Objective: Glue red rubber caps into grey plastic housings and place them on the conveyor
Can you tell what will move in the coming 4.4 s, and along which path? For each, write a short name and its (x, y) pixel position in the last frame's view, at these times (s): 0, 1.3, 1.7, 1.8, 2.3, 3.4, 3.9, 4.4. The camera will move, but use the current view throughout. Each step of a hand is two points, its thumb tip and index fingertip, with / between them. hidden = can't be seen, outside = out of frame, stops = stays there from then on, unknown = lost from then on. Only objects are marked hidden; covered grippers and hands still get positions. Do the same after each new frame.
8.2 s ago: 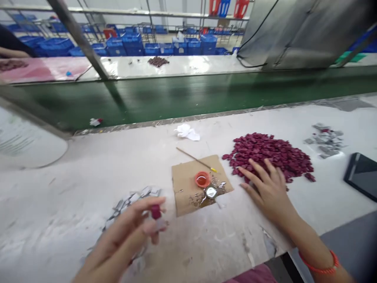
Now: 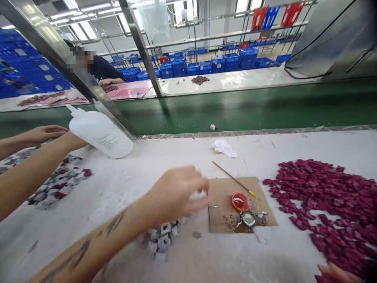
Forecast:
grey plastic housing: hidden (215, 271) (212, 275) (212, 275) (217, 272) (197, 150) (218, 126) (154, 134)
red rubber cap: hidden (244, 220) (240, 221) (241, 220) (228, 269) (203, 148) (181, 141) (157, 134)
red rubber cap: hidden hidden hidden hidden hidden (296, 222) (293, 239) (288, 259)
left hand: (209, 191)/(204, 187) (206, 278)/outside outside outside (224, 279)/(215, 265) (212, 156)/(209, 155) (224, 128)/(223, 122) (183, 225)/(191, 224)

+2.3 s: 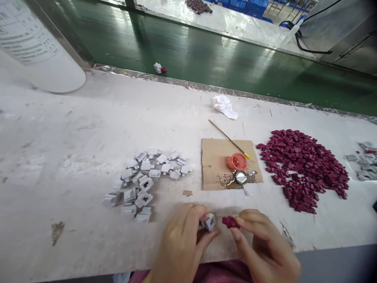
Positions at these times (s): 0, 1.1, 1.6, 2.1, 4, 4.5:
grey plastic housing: (209, 222) (195, 101) (222, 76) (120, 45) stops
red rubber cap: (230, 222) (203, 98) (172, 77) (128, 46) stops
grey plastic housing: hidden hidden hidden hidden (219, 253) (212, 220)
red rubber cap: hidden (287, 180) (284, 193) (281, 208) (244, 179) (239, 214)
left hand: (216, 227)/(209, 217) (229, 100)/(221, 102) (234, 77)/(233, 69) (176, 185)/(185, 183) (227, 267)/(227, 243) (212, 227)/(213, 222)
right hand: (237, 226)/(237, 222) (284, 186)/(283, 179) unknown

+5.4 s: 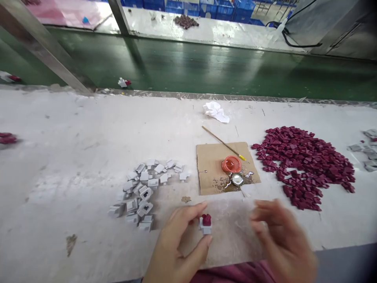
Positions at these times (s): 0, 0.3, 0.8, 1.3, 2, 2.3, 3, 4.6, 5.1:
grey plastic housing: (206, 226) (174, 163) (149, 124) (121, 81) stops
red rubber cap: (206, 219) (181, 136) hidden hidden hidden hidden (163, 88) (163, 88) hidden
grey plastic housing: hidden hidden hidden hidden (212, 234) (214, 237) (207, 226) hidden (225, 79)
red rubber cap: hidden hidden hidden (307, 204) (281, 237) (278, 221) (235, 181) hidden (228, 82)
left hand: (203, 234)/(207, 210) (203, 133)/(205, 142) (226, 76)/(221, 74) (182, 182)/(188, 178) (202, 248)/(204, 238) (215, 250)/(214, 234) (206, 233)/(212, 218) unknown
right hand: (255, 218)/(262, 196) (297, 205)/(303, 191) (291, 207)/(289, 196) (293, 204)/(286, 194) (277, 238)/(265, 216) (279, 219)/(275, 206) (253, 186)/(241, 176) (292, 212)/(299, 201) unknown

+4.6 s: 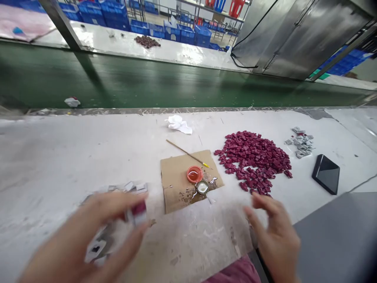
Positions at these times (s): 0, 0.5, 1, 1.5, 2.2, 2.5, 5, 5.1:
grey plastic housing: hidden (180, 96) (18, 75) stops
red rubber cap: hidden (183, 98) (29, 82) stops
grey plastic housing: hidden hidden hidden (159, 261) hidden hidden (161, 83) (161, 83)
red rubber cap: hidden hidden (258, 200) (215, 215) (195, 189) (192, 190) (166, 88) (166, 88)

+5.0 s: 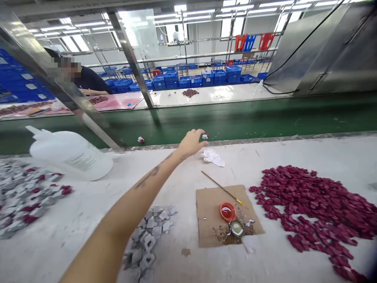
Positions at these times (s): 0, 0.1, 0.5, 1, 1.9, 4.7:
grey plastic housing: hidden hidden hidden outside outside (181, 145)
red rubber cap: hidden hidden (285, 255) (241, 232) (235, 232) (184, 144)
left hand: (207, 144)/(205, 138) (201, 159)/(198, 153) (179, 209)/(185, 206) outside outside unknown

